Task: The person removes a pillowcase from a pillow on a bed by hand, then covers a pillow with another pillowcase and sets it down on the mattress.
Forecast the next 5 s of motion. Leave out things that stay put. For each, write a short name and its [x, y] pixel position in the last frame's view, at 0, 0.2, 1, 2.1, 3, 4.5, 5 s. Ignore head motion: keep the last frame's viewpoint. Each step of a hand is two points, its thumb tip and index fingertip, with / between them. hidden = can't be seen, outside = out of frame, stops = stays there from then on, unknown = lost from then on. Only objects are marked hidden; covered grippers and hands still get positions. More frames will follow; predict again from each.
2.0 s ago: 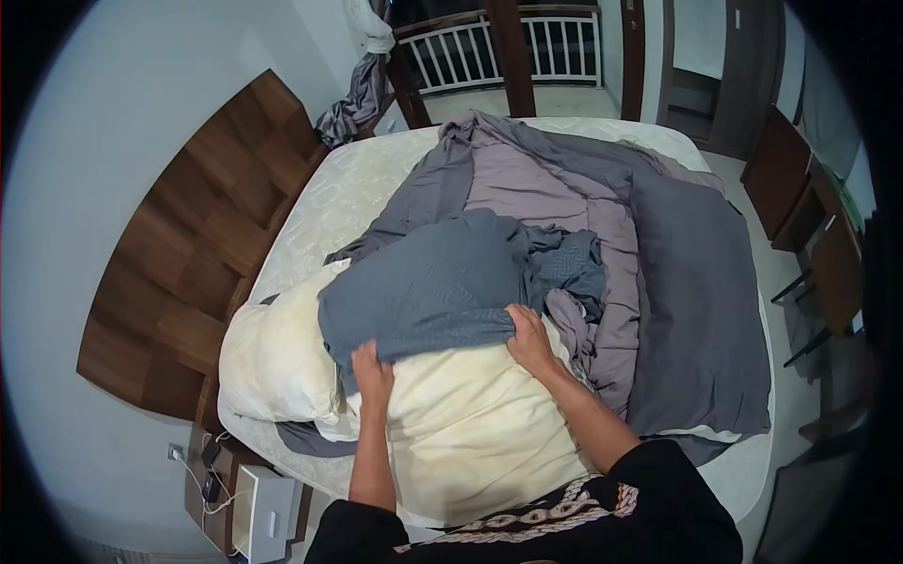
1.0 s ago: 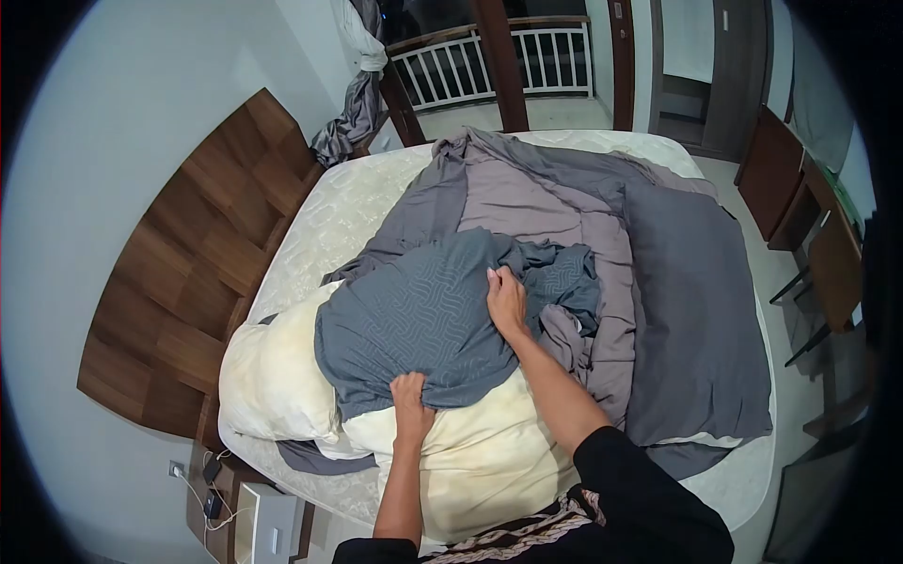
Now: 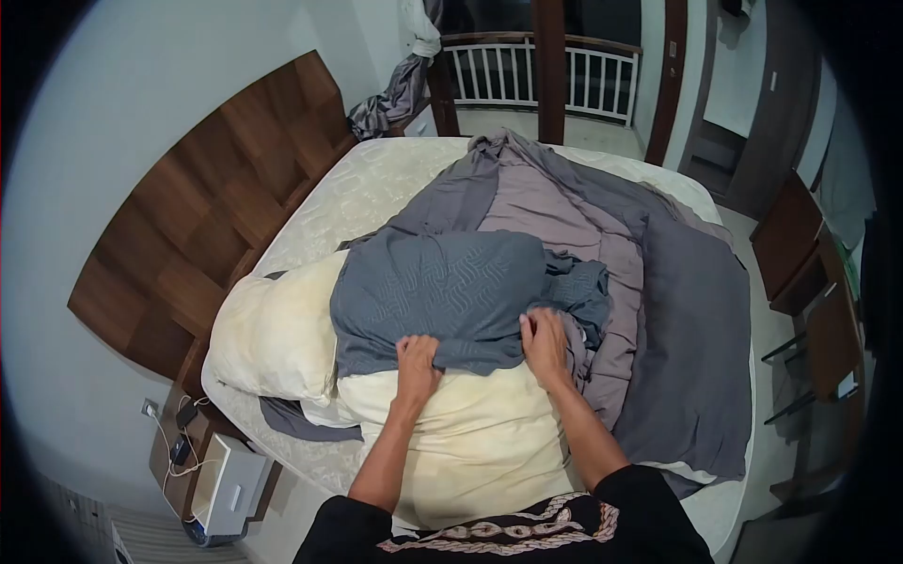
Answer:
blue-gray patterned pillowcase: [437, 300] [428, 304] [426, 306] [427, 306] [424, 326] [427, 321] [415, 319]
cream pillow: [473, 434] [462, 438] [453, 427] [452, 425] [456, 445] stops
left hand: [437, 364]/[439, 345] [434, 381]/[436, 363] [353, 386]/[354, 388] [327, 350]/[332, 351] [363, 421]/[360, 432] [418, 386]/[417, 379] [408, 403]/[403, 396]
right hand: [519, 321]/[527, 317] [499, 293]/[508, 273] [514, 313]/[520, 309] [401, 414]/[401, 369] [425, 425]/[425, 419] [408, 432]/[410, 417] [500, 270]/[509, 262]

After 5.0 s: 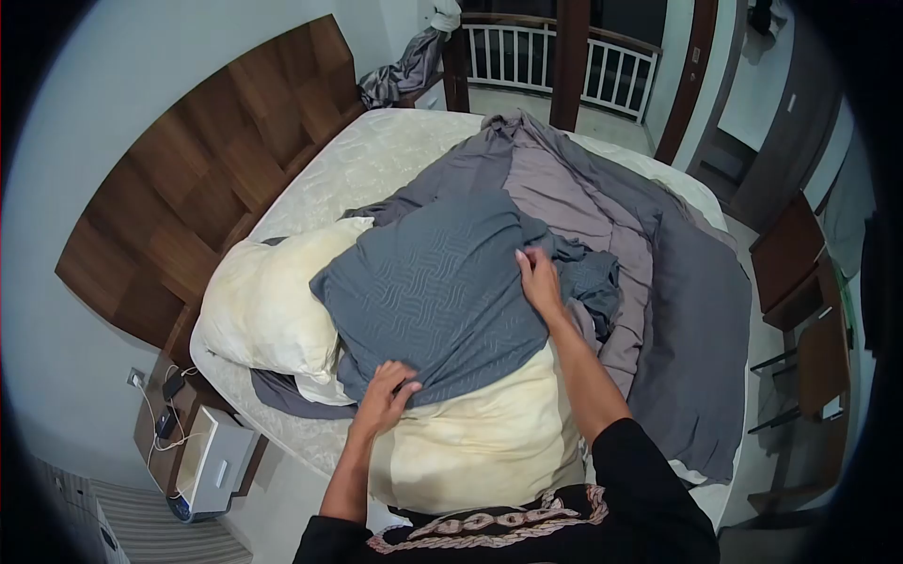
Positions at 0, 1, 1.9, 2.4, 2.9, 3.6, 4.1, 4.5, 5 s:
blue-gray patterned pillowcase: [430, 296] [443, 290] [442, 298] [435, 301] [435, 301] [414, 310] [419, 314] [419, 313] [419, 324]
cream pillow: [473, 434] [477, 436] [465, 436] [460, 445] [461, 440] [445, 470] [449, 456] [451, 457] [455, 465]
left hand: [418, 386]/[413, 378] [430, 355]/[428, 353] [383, 313]/[380, 304] [386, 352]/[386, 351] [362, 355]/[358, 356] [434, 415]/[427, 415] [337, 322]/[332, 324] [363, 392]/[358, 399] [351, 382]/[343, 380]
right hand: [522, 252]/[530, 244] [528, 283]/[538, 269] [508, 299]/[514, 300] [516, 293]/[521, 294] [522, 300]/[527, 301] [393, 363]/[387, 352] [401, 363]/[405, 355] [408, 365]/[417, 360] [411, 383]/[424, 380]

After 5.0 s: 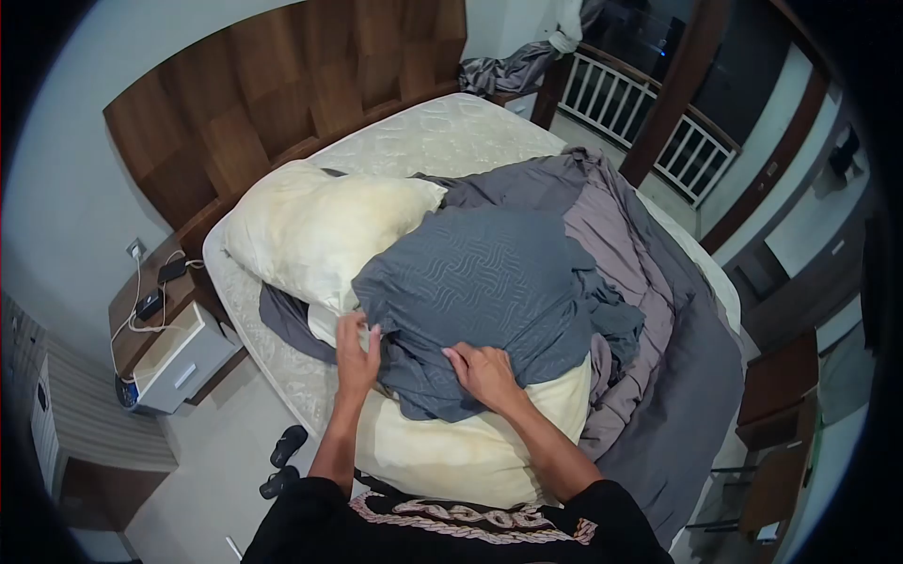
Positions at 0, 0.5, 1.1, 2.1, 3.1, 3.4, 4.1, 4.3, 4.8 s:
blue-gray patterned pillowcase: [477, 302] [482, 300] [473, 299] [560, 174] [537, 241] [527, 229] [526, 245] [533, 250] [514, 250]
cream pillow: [459, 448] [476, 442] [477, 439] [483, 320] [480, 345] [467, 339] [480, 374] [488, 375] [486, 383]
left hand: [386, 333]/[377, 327] [437, 342]/[437, 342] [372, 346]/[374, 342] [646, 308]/[635, 290] [644, 528]/[673, 524] [628, 516]/[663, 507] [544, 303]/[554, 298] [482, 271]/[496, 243] [451, 303]/[456, 286]
right hand: [449, 354]/[459, 356] [518, 311]/[523, 294] [545, 334]/[560, 308] [477, 340]/[485, 308] [542, 280]/[558, 257] [517, 257]/[540, 237] [514, 309]/[527, 300] [511, 312]/[527, 307] [546, 301]/[557, 297]

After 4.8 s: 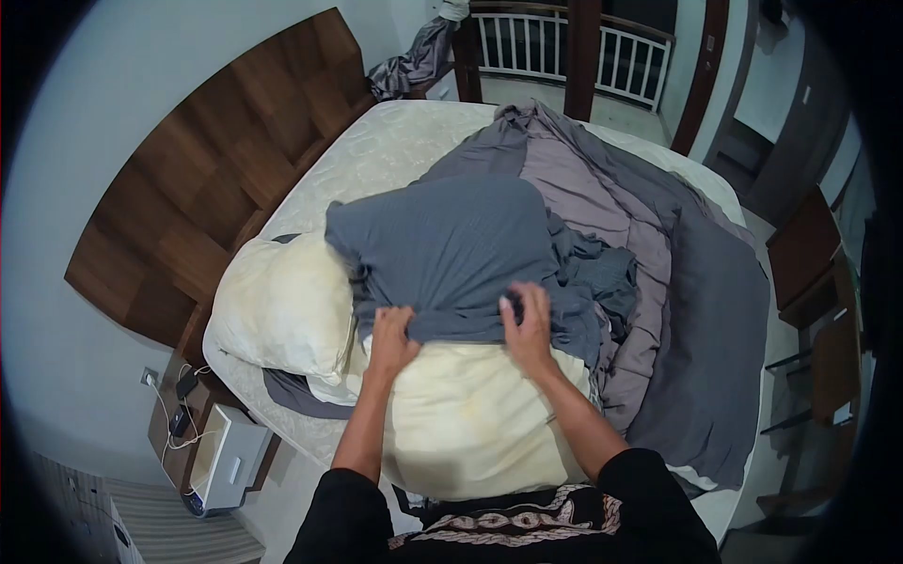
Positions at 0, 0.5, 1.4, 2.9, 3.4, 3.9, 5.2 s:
blue-gray patterned pillowcase: [451, 259] [440, 277] [450, 290] [449, 276] [423, 282] [425, 285] [493, 293]
cream pillow: [473, 402] [468, 428] [483, 435] [461, 420] [445, 413] [422, 408] [507, 444]
left hand: [414, 335]/[411, 318] [415, 380]/[412, 350] [467, 380]/[458, 378] [364, 321]/[364, 298] [386, 315]/[383, 311] [374, 373]/[365, 387] [488, 383]/[500, 361]
right hand: [503, 299]/[515, 290] [530, 294]/[538, 304] [545, 280]/[553, 295] [500, 300]/[511, 286] [390, 199]/[401, 177] [394, 217]/[404, 197] [555, 355]/[560, 350]

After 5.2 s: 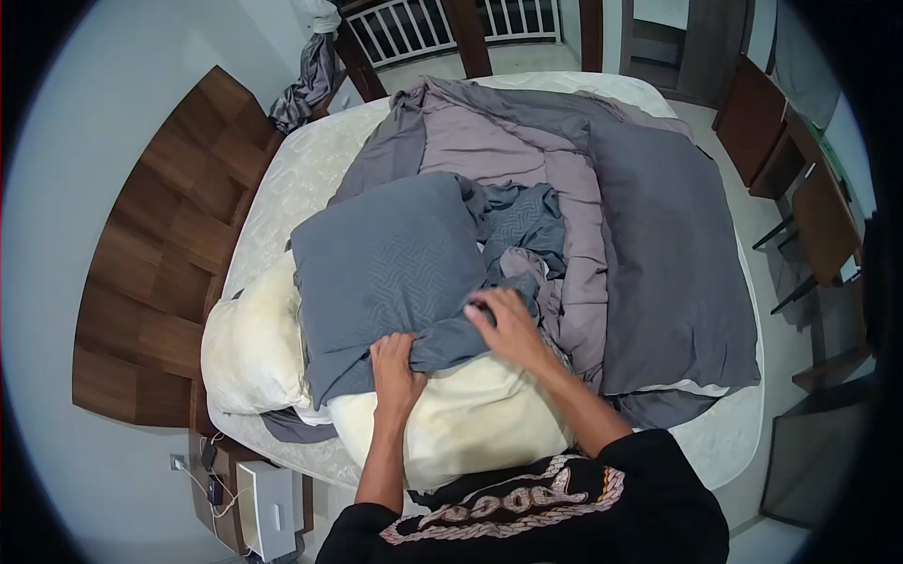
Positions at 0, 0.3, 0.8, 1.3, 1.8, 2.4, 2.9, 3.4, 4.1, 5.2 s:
blue-gray patterned pillowcase: [392, 279] [397, 285] [382, 290] [383, 316] [382, 308] [356, 217] [393, 237] [411, 230] [407, 273] [426, 289]
cream pillow: [459, 416] [453, 422] [437, 424] [443, 444] [412, 426] [364, 340] [394, 349] [435, 356] [455, 401] [446, 408]
left hand: [420, 363]/[421, 339] [391, 373]/[386, 346] [332, 386]/[322, 369] [338, 437]/[326, 423] [302, 405]/[311, 389] [461, 288]/[455, 277] [490, 431]/[499, 401] [375, 333]/[354, 309] [410, 396]/[401, 384] [346, 380]/[335, 352]
right hand: [468, 317]/[477, 309] [501, 351]/[515, 350] [473, 349]/[454, 325] [526, 381]/[505, 378] [463, 438]/[458, 382] [423, 422]/[419, 404] [518, 327]/[509, 324] [473, 272]/[471, 266] [467, 272]/[475, 261] [551, 264]/[565, 281]

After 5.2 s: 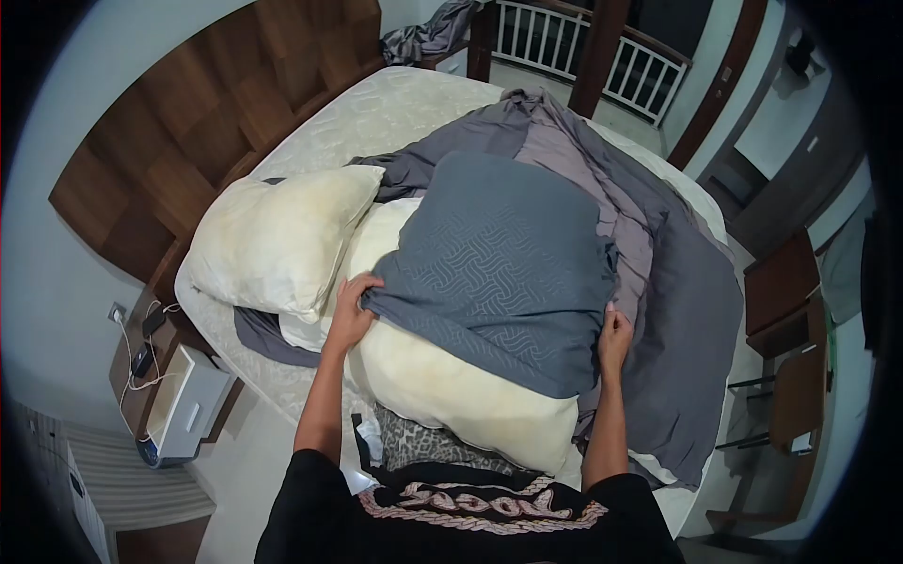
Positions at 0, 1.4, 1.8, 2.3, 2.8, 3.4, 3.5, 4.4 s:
blue-gray patterned pillowcase: [501, 271] [519, 246] [505, 186] [475, 243] [498, 306] [558, 228] [567, 228] [559, 208]
cream pillow: [463, 388] [529, 353] [556, 266] [569, 250] [562, 256] [559, 311] [560, 307] [557, 273]
left hand: [372, 317]/[377, 284] [393, 318]/[401, 311] [452, 270]/[445, 264] [445, 314]/[438, 306] [499, 396]/[497, 378] [528, 415]/[514, 396] [505, 399]/[495, 381] [525, 289]/[572, 245]
right hand: [608, 306]/[608, 326] [541, 365]/[551, 316] [588, 259]/[591, 222] [598, 219]/[596, 193] [577, 214]/[572, 190] [493, 307]/[491, 281] [491, 301]/[488, 274] [605, 331]/[594, 335]

